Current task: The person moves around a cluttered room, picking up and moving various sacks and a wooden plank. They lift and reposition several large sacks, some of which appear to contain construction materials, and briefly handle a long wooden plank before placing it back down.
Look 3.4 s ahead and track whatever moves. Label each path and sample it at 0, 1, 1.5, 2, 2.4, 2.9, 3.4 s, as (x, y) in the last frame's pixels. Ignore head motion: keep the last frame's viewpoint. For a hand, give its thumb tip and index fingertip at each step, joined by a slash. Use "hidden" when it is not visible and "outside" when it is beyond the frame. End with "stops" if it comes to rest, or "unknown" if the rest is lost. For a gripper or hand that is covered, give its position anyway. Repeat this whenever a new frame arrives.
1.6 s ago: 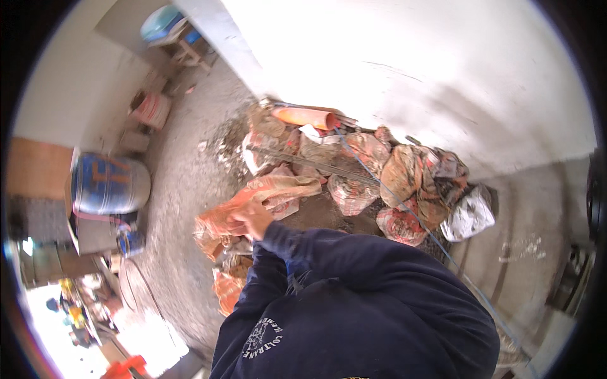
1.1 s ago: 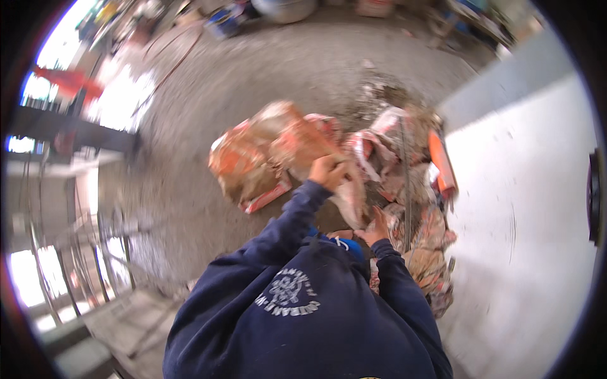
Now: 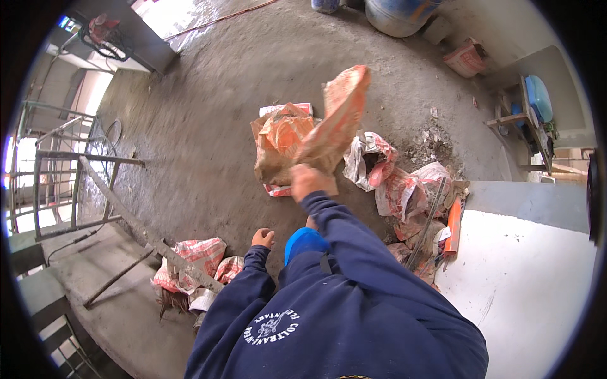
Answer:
empty brown and orange woven sack: (332, 128) (310, 147) (310, 147) hidden hidden hidden hidden
left hand: (272, 232)/(269, 231) (310, 185)/(308, 181) (378, 210)/(373, 208) (404, 202)/(401, 199) (444, 229)/(440, 223) (408, 232)/(410, 233) (410, 236)/(410, 231)
right hand: (298, 180)/(295, 174) (358, 312)/(352, 313) (397, 316)/(394, 307) (343, 295)/(342, 297) (317, 234)/(314, 235) (324, 290)/(317, 293) outside

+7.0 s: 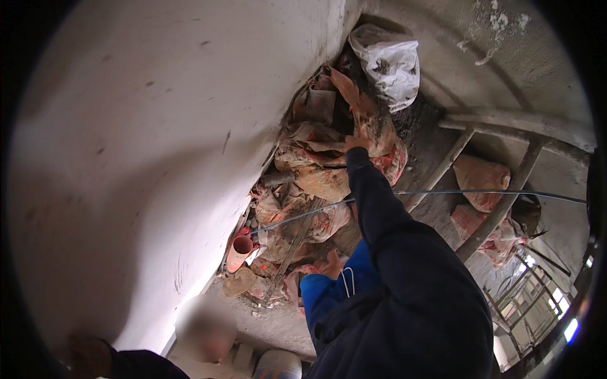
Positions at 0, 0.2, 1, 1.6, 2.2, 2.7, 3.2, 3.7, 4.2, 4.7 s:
worn orange sack stuffed with sacks: (341, 118) (343, 120) (338, 156) (289, 334) (369, 307) (403, 297) (412, 284) stops
right hand: (341, 144)/(352, 141) (373, 157)/(380, 158) (365, 243)/(366, 237) outside (403, 357)/(405, 350) (418, 337)/(418, 337) (422, 324)/(422, 323) (427, 327)/(429, 325) (391, 328)/(396, 324) (394, 285)/(398, 284)

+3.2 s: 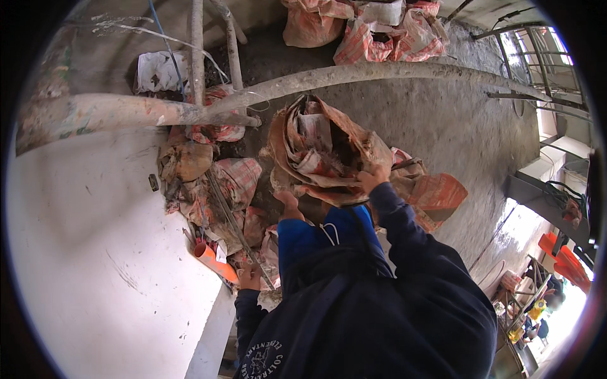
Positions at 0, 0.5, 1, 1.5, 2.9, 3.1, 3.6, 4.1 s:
left hand: (257, 271)/(256, 267) (236, 244)/(237, 242) (282, 220)/(278, 217) (301, 164)/(296, 163) (299, 158)/(294, 157) (293, 159)/(289, 158) stops
right hand: (362, 174)/(367, 173) (404, 174)/(407, 170) (363, 214)/(372, 205) (320, 172)/(330, 167) (331, 161)/(339, 164) (338, 156)/(346, 159) (311, 174)/(311, 169) (321, 175)/(320, 164)

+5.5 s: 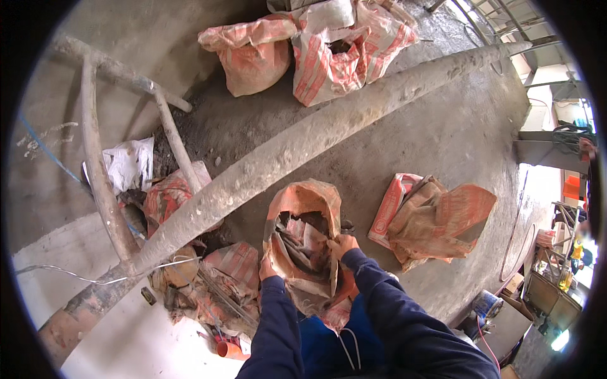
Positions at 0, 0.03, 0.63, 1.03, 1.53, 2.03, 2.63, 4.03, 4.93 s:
worn orange sack stuffed with sacks: (303, 244) (304, 244) (359, 200) (423, 148) (447, 137) (455, 133) (461, 51) (422, 14) (422, 14)
left hand: (267, 258)/(268, 255) (268, 259)/(268, 255) (332, 182)/(324, 182) (412, 121)/(404, 128) (443, 136)/(439, 139) (500, 58)/(491, 40) (497, 61)/(488, 48) (495, 62)/(487, 47) (307, 320)/(299, 318)
right hand: (332, 242)/(337, 243) (331, 242)/(337, 245) (393, 198)/(392, 197) (456, 177)/(451, 181) (457, 159)/(455, 164) (477, 151)/(475, 155) (496, 68)/(494, 67) (476, 153)/(470, 152) (479, 181)/(469, 179)

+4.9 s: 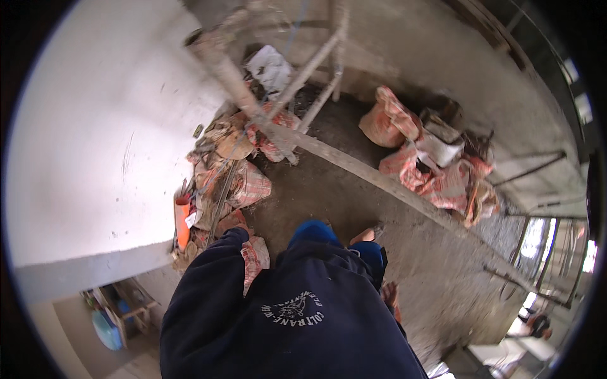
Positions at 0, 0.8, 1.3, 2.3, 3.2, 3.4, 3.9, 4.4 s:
tan sack of debris: (232, 139) (232, 139) (232, 139) (233, 145) (228, 139) (225, 138) (226, 140) (228, 151)
left hand: (254, 238)/(251, 234) (266, 252)/(269, 250) (243, 223)/(246, 227) (245, 207)/(238, 211) (247, 209)/(240, 214) (246, 210)/(240, 215) (244, 219)/(239, 224) (245, 228)/(240, 231)
right hand: (397, 284)/(394, 282) (342, 158)/(334, 169) (288, 168)/(296, 166) (227, 132)/(224, 125) (219, 141)/(222, 137) (222, 143)/(225, 139) (225, 147)/(228, 145) (222, 162)/(224, 159)

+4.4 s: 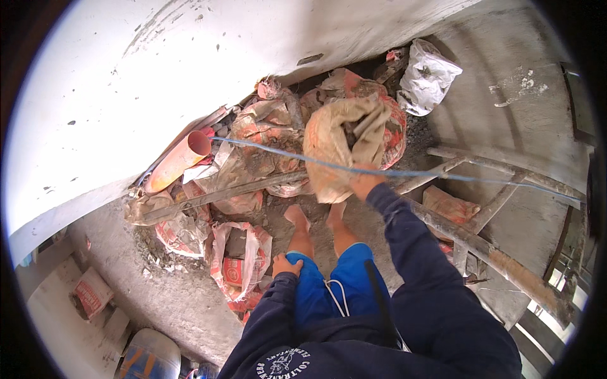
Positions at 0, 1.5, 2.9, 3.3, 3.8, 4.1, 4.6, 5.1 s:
tan sack of debris: (345, 144) (355, 171) (348, 182) (369, 255) (372, 274) (380, 254) (360, 268) (375, 249)
left hand: (300, 262)/(283, 255) (350, 190)/(346, 193) (306, 180)/(302, 175) (361, 246)/(356, 240) (374, 249)/(369, 246) (354, 254)/(348, 248) (373, 240)/(369, 239) (365, 226)/(361, 226)
right hand: (353, 180)/(355, 174) (386, 178)/(395, 180) (380, 194)/(383, 193) (402, 283)/(397, 281) (380, 297)/(377, 295) (388, 276)/(385, 277) (375, 278)/(374, 274) (378, 278)/(376, 279)

